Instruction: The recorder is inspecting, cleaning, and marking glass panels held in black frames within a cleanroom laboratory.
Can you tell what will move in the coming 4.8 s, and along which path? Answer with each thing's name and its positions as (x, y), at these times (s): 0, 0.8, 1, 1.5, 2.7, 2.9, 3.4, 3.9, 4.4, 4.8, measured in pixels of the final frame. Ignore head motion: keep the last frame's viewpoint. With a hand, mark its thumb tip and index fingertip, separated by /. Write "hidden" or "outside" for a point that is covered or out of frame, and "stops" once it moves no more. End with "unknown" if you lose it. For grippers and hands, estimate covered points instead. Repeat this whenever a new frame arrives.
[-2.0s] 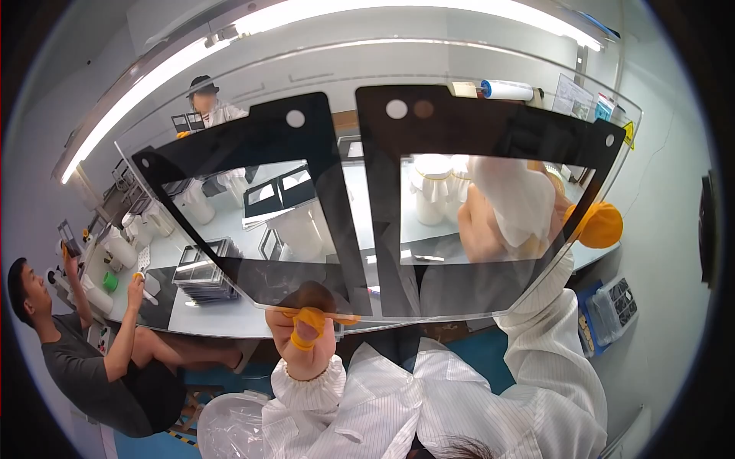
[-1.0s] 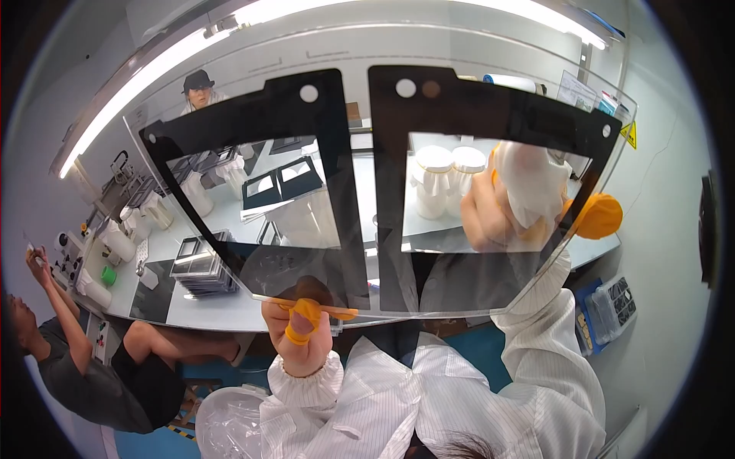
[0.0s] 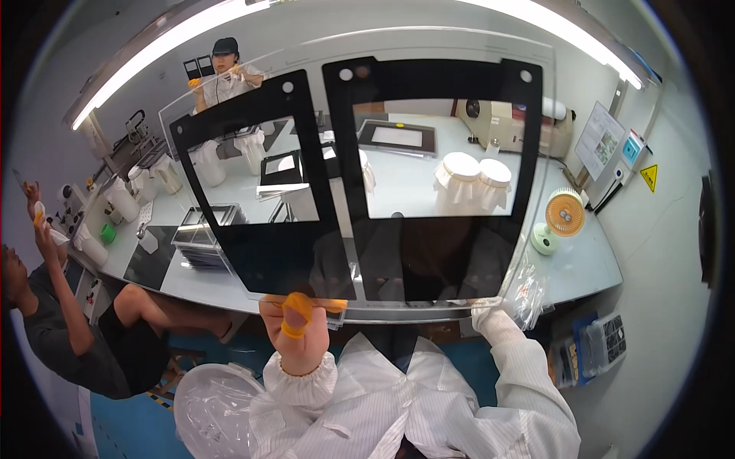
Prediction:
black-framed double glass panel: (342, 189) (392, 199) (387, 203) (391, 206) (389, 212) (389, 213) (392, 211) stops
thin metal scraper blade: (455, 252) (560, 212) (557, 217) (556, 221) (556, 235) (554, 240) (561, 245) (566, 235) stops
left hand: (283, 318)/(283, 297) (304, 344)/(299, 315) (304, 343)/(297, 318) (304, 347)/(298, 317) (306, 339)/(298, 327) stops
right hand: (448, 258)/(450, 255) (592, 205)/(537, 157) (588, 216)/(532, 155) (587, 222)/(533, 154) (565, 217)/(523, 183) (567, 227)/(525, 187) (584, 225)/(544, 182) (603, 231)/(555, 175) (606, 230)/(557, 176) (597, 230)/(550, 175)

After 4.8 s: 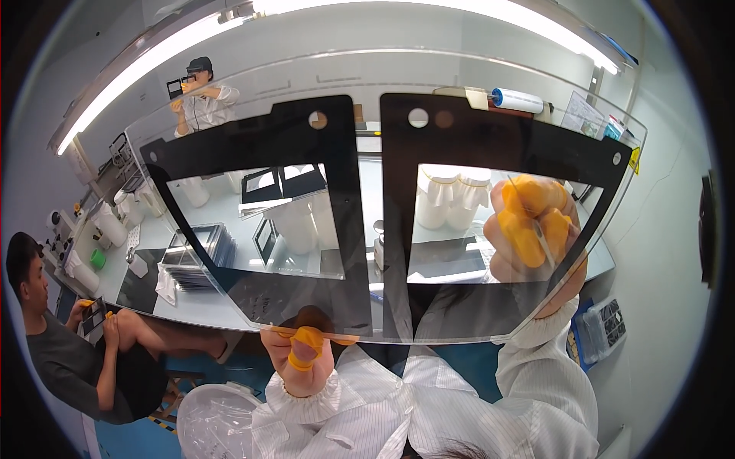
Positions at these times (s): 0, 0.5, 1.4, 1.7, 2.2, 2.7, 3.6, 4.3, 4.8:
thin metal scraper blade: (537, 227) (539, 228) (536, 235) (537, 234) (536, 236) (533, 230) (537, 230) (537, 233) (553, 216)
right hand: (571, 221)/(518, 171) (568, 222)/(517, 167) (565, 225)/(514, 178) (572, 230)/(520, 176) (569, 228)/(518, 180) (576, 222)/(517, 176) (564, 229)/(508, 182) (572, 234)/(513, 191) (591, 200)/(528, 168)

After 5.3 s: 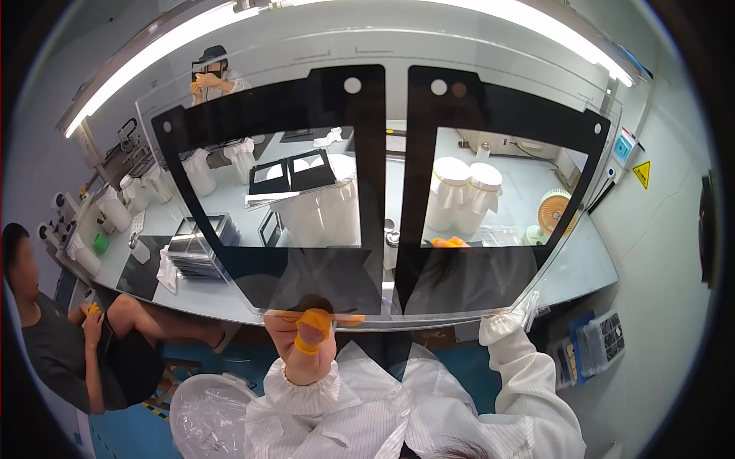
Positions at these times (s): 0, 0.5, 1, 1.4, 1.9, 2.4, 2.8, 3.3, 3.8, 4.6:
black-framed double glass panel: (393, 201) (324, 207) (344, 231) (374, 244) (387, 264) (392, 265) (348, 209) (386, 236) (390, 232) (367, 235)
thin metal scraper blade: (481, 256) (455, 263) stops
blue marker pen: hidden (379, 291) (377, 303) (383, 329) (406, 299) (431, 261) (393, 315) (389, 309) (405, 289) (412, 292)
red marker cap: hidden (369, 276) (368, 287) (373, 316) (380, 327) (381, 333) (358, 305) (375, 303) (392, 285) (385, 291)
left hand: (297, 337)/(293, 317) (301, 286)/(310, 281) (328, 290)/(338, 284) (354, 296)/(366, 300) (349, 313)/(360, 317) (355, 311)/(364, 319) (324, 270)/(341, 272) (356, 283)/(367, 284) (379, 277)/(387, 276) (355, 281)/(362, 277)
right hand: (472, 270)/(468, 263) (405, 281)/(403, 273) (378, 303)/(372, 297) (380, 331)/(377, 335) (439, 277)/(427, 277) (444, 273)/(433, 262) (389, 325)/(385, 314) (381, 319)/(376, 305) (409, 291)/(408, 274) (434, 208)/(453, 203)

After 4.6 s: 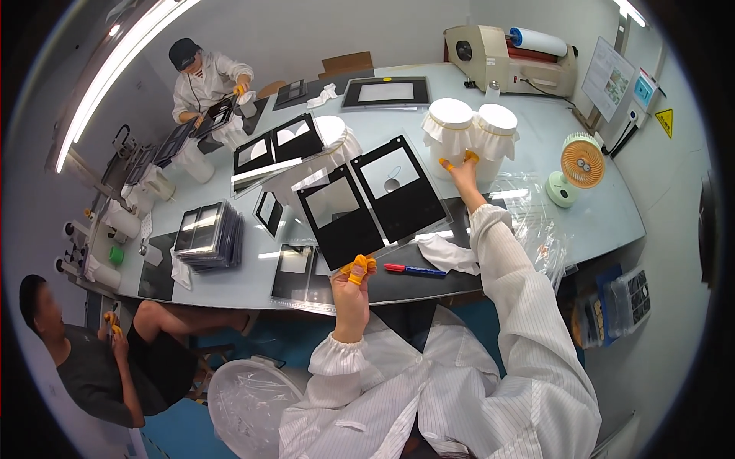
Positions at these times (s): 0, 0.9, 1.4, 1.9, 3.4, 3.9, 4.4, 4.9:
black-framed double glass panel: (367, 204) (418, 158) (420, 116) (424, 116) (421, 117) (427, 117) (426, 120) (425, 124)
white cloth-topped jar: (448, 135) (421, 154) stops
left hand: (356, 264)/(365, 257) (420, 203)/(427, 203) (444, 250)/(449, 237) (354, 325)/(354, 307) unknown
right hand: (442, 160)/(463, 152) (451, 192)/(445, 189) (458, 132)/(453, 134) (463, 121)/(460, 125) (471, 143)/(470, 144) (456, 130)/(453, 129) (435, 140)/(431, 139) (415, 190)/(401, 198)

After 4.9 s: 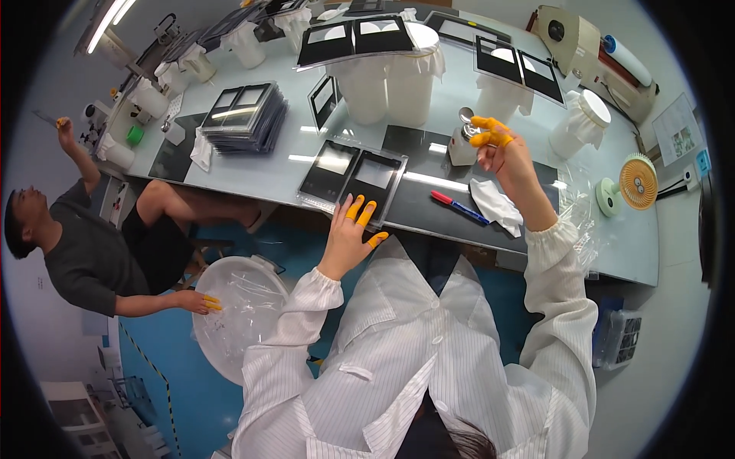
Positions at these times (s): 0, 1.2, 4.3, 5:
left hand: (381, 234)/(374, 205) (382, 225)/(387, 202) (199, 303)/(206, 301) (305, 325)/(310, 311)
right hand: (497, 123)/(478, 127) (468, 187)/(452, 193) unknown

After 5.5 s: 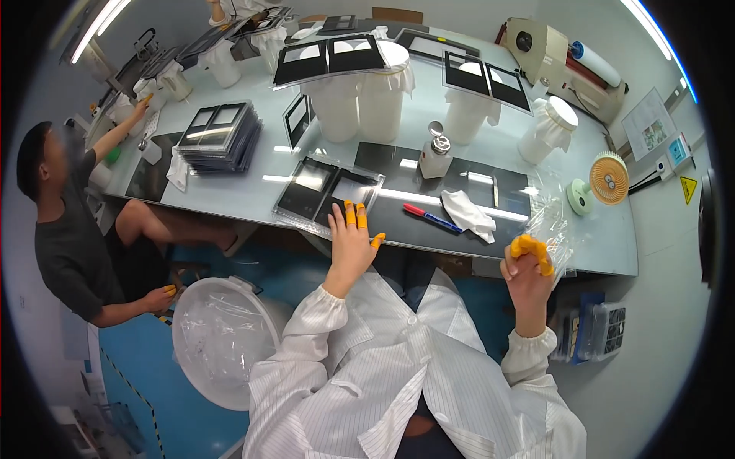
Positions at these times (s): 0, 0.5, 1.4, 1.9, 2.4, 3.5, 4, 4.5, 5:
black-framed double glass panel: (328, 195) (329, 197) (372, 236) (444, 320) (447, 319) (444, 319) (446, 319) (429, 281) (328, 254)
clear protective film: hidden hidden hidden hidden hidden hidden (439, 312) (445, 291) (572, 310)
left hand: (379, 235)/(360, 207) (367, 227)/(357, 202) (308, 230)/(325, 218) (408, 273)/(415, 267) (412, 307)/(425, 298) (403, 308)/(414, 312) (404, 288)/(418, 301) (372, 251)/(384, 258) (278, 236)/(289, 233)
right hand: (547, 252)/(528, 238) (484, 252)/(465, 249) (469, 274)/(464, 253) (437, 294)/(441, 276) (440, 297)/(444, 272) (426, 297)/(428, 288) (432, 301)/(429, 296) (460, 323)/(455, 321) (617, 263)/(612, 257)

